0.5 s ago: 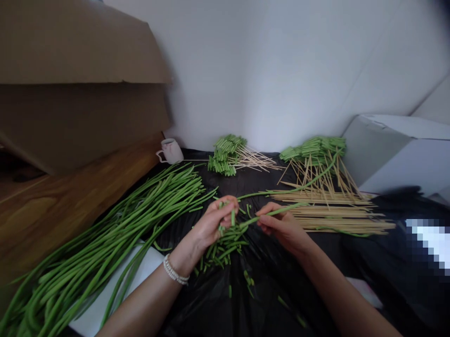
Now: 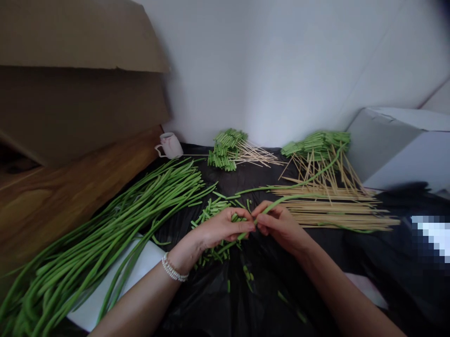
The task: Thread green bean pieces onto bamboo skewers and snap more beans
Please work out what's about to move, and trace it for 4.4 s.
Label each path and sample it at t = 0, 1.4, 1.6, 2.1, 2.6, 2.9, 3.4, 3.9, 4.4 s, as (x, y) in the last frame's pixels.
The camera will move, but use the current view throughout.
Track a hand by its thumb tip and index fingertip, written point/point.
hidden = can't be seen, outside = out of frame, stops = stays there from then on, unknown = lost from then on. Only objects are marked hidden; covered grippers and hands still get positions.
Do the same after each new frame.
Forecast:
green bean: (266, 211) (267, 213) (264, 213) (270, 211) (263, 216) (258, 221) (257, 211) (245, 225) hidden
left hand: (258, 228)/(252, 229) (260, 231)/(253, 235) (259, 228)/(255, 231) (240, 198)/(236, 204) (260, 233)/(254, 233) (260, 229)/(255, 231) (255, 215)/(250, 224) (251, 206)/(245, 217) (254, 216)/(247, 215)
right hand: (258, 216)/(256, 215) (265, 207)/(264, 210) (261, 210)/(260, 213) (260, 213)/(263, 213) (258, 221)/(258, 220) (264, 209)/(264, 214) (264, 206)/(265, 208) (251, 223)/(251, 222) (255, 219)/(248, 214)

